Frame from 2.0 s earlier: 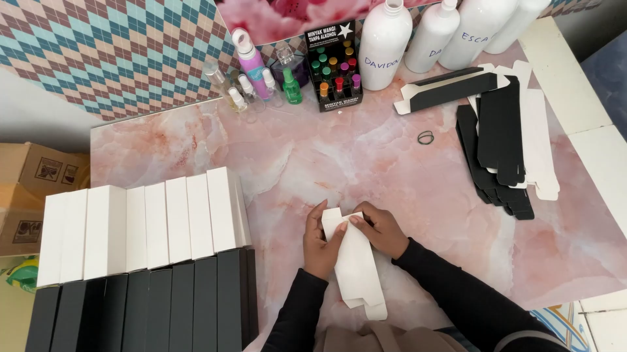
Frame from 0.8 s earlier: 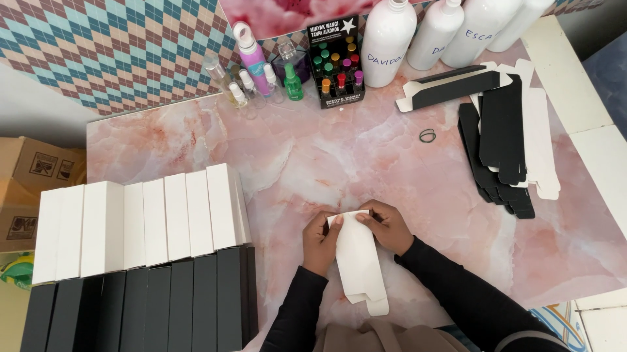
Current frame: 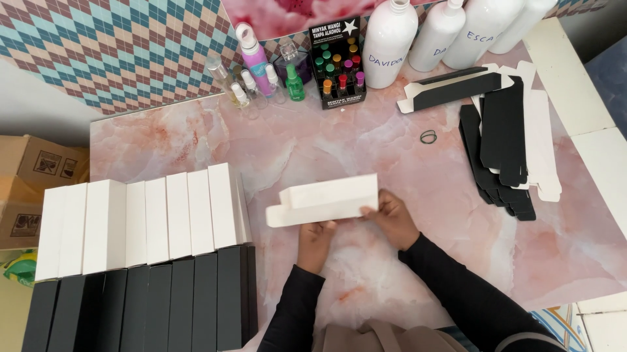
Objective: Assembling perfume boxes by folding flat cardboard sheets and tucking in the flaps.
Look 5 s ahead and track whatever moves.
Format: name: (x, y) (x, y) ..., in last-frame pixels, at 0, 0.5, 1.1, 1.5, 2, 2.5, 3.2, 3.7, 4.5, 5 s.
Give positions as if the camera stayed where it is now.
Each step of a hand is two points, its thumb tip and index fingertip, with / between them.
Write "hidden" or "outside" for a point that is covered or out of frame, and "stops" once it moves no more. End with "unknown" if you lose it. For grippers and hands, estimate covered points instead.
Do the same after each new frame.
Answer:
white cardboard perfume box: (327, 199) (352, 242) (354, 243) (355, 247) (361, 256) stops
left hand: (336, 216)/(328, 200) (350, 234)/(345, 211) (352, 228)/(347, 212) (354, 231)/(345, 205) (346, 223)/(341, 212) (347, 220)/(345, 209) (348, 221)/(347, 222) (345, 218)/(349, 226) (346, 219)/(344, 236) (346, 219)/(343, 233)
right hand: (362, 208)/(376, 210) (358, 221)/(359, 193) (356, 218)/(356, 192) (358, 211)/(356, 210) (356, 216)/(354, 221) (357, 213)/(354, 218) (357, 213)/(356, 215) stops

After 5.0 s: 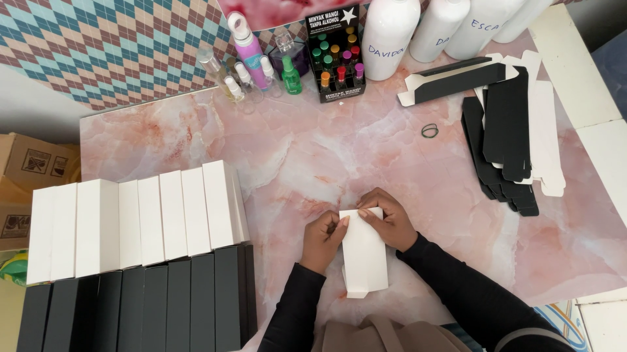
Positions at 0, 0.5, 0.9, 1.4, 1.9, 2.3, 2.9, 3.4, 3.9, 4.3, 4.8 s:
white cardboard perfume box: (363, 250) (361, 254) (361, 255) (354, 235) (359, 249) (373, 237) (332, 214) (339, 202) (344, 231) (355, 251) (357, 243)
left hand: (346, 217)/(343, 231) (348, 224)/(347, 209) (359, 231)/(349, 204) (335, 219)/(311, 191) (376, 277)/(323, 229) (375, 263)/(377, 246) (330, 222)/(318, 205) (339, 230)/(323, 196) (338, 227)/(331, 204) (353, 238)/(338, 204) (358, 239)/(342, 202)
right hand: (361, 210)/(360, 213) (357, 213)/(355, 215) (356, 214)/(354, 216) (370, 207)/(364, 201) (366, 268)/(371, 252) (378, 248)/(401, 229) (361, 246)/(363, 228) (361, 240)/(363, 220) (361, 241)/(356, 222) (366, 228)/(365, 209) (361, 229)/(358, 201)

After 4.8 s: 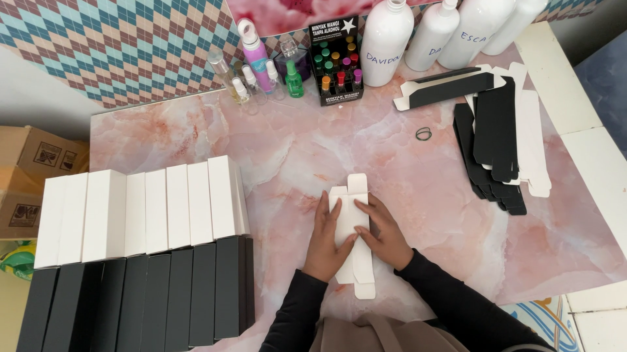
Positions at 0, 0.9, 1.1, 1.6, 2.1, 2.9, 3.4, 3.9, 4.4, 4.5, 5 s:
left hand: (354, 233)/(339, 197) (366, 236)/(346, 206) (365, 236)/(345, 206) (366, 237)/(346, 208) (366, 239)/(347, 208) (367, 241)/(351, 210) (342, 194)/(325, 171) (331, 191)/(322, 171) (350, 201)/(330, 168) (350, 201)/(330, 169) (352, 204)/(340, 175)
right hand: (357, 225)/(354, 198) (352, 215)/(349, 200) (354, 213)/(359, 198) (357, 211)/(362, 199) (358, 210)/(361, 196) (359, 209)/(360, 197) (359, 193)/(360, 190) (358, 186)/(360, 180) (360, 188)/(361, 196) (360, 187)/(359, 193) (358, 189)/(357, 191)

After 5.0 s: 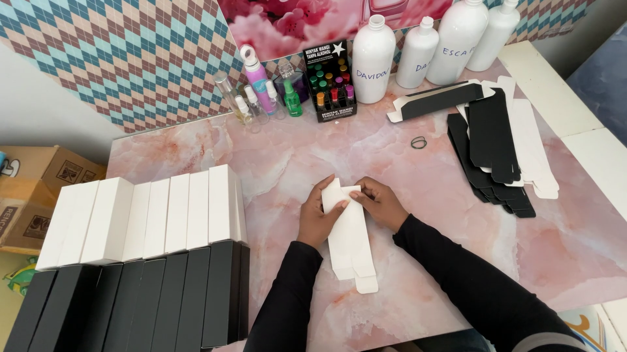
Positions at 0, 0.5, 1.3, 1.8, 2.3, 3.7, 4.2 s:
white cardboard perfume box: (349, 234) (349, 232) (351, 234) (352, 234) (348, 221) (310, 189) (323, 182)
left hand: (346, 204)/(333, 176) (345, 201)/(333, 176) (335, 193)/(330, 176) (329, 193)/(335, 191) (331, 191)/(336, 182) (309, 191)/(284, 175) (312, 184)/(294, 166)
right hand: (353, 192)/(353, 195) (353, 192)/(353, 196) (356, 192)/(355, 195) (356, 191)/(356, 195) (364, 181)/(362, 185) (346, 207)/(340, 194) (347, 216)/(338, 194)

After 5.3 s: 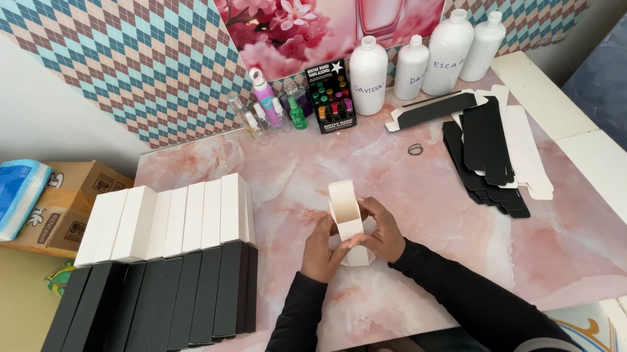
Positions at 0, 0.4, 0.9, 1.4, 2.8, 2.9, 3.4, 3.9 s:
left hand: (354, 241)/(332, 206) (345, 246)/(333, 215) (350, 253)/(344, 230) (350, 248)/(344, 228) (356, 248)/(351, 246) (356, 248)/(353, 245) (349, 246)/(343, 236) (350, 247)/(339, 231)
right hand: (347, 243)/(357, 194) (352, 240)/(347, 211) (353, 249)/(351, 233) (358, 245)/(370, 220) (365, 240)/(357, 237) (365, 238)/(358, 237) (358, 241)/(353, 236) (359, 241)/(349, 237)

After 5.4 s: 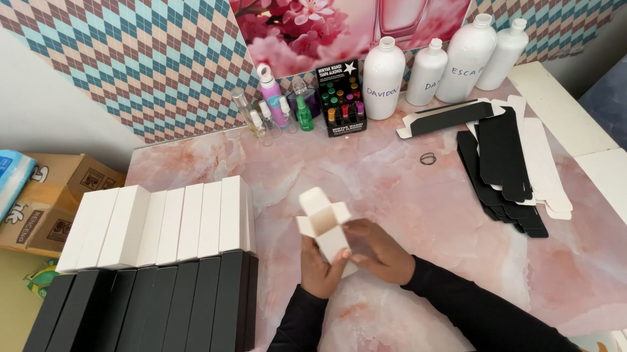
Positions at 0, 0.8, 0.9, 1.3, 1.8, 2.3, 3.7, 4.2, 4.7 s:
white cardboard perfume box: (330, 233) (362, 251) (361, 251) (363, 251) (366, 257) (366, 255) (362, 253) (342, 253) (352, 263)
left hand: (347, 250)/(321, 217) (369, 271)/(361, 251) (367, 273)/(361, 257) (364, 270)/(360, 255) (364, 270)/(345, 255) (370, 272)/(357, 261) (367, 271)/(359, 261) (313, 230)/(313, 211) (328, 228)/(337, 213)
right hand: (353, 254)/(343, 227) (367, 271)/(361, 253) (369, 274)/(362, 254) (369, 273)/(365, 251) (369, 271)/(376, 248) (379, 263)/(377, 259) (373, 268)/(368, 261) (362, 243)/(364, 204) (356, 242)/(353, 208)

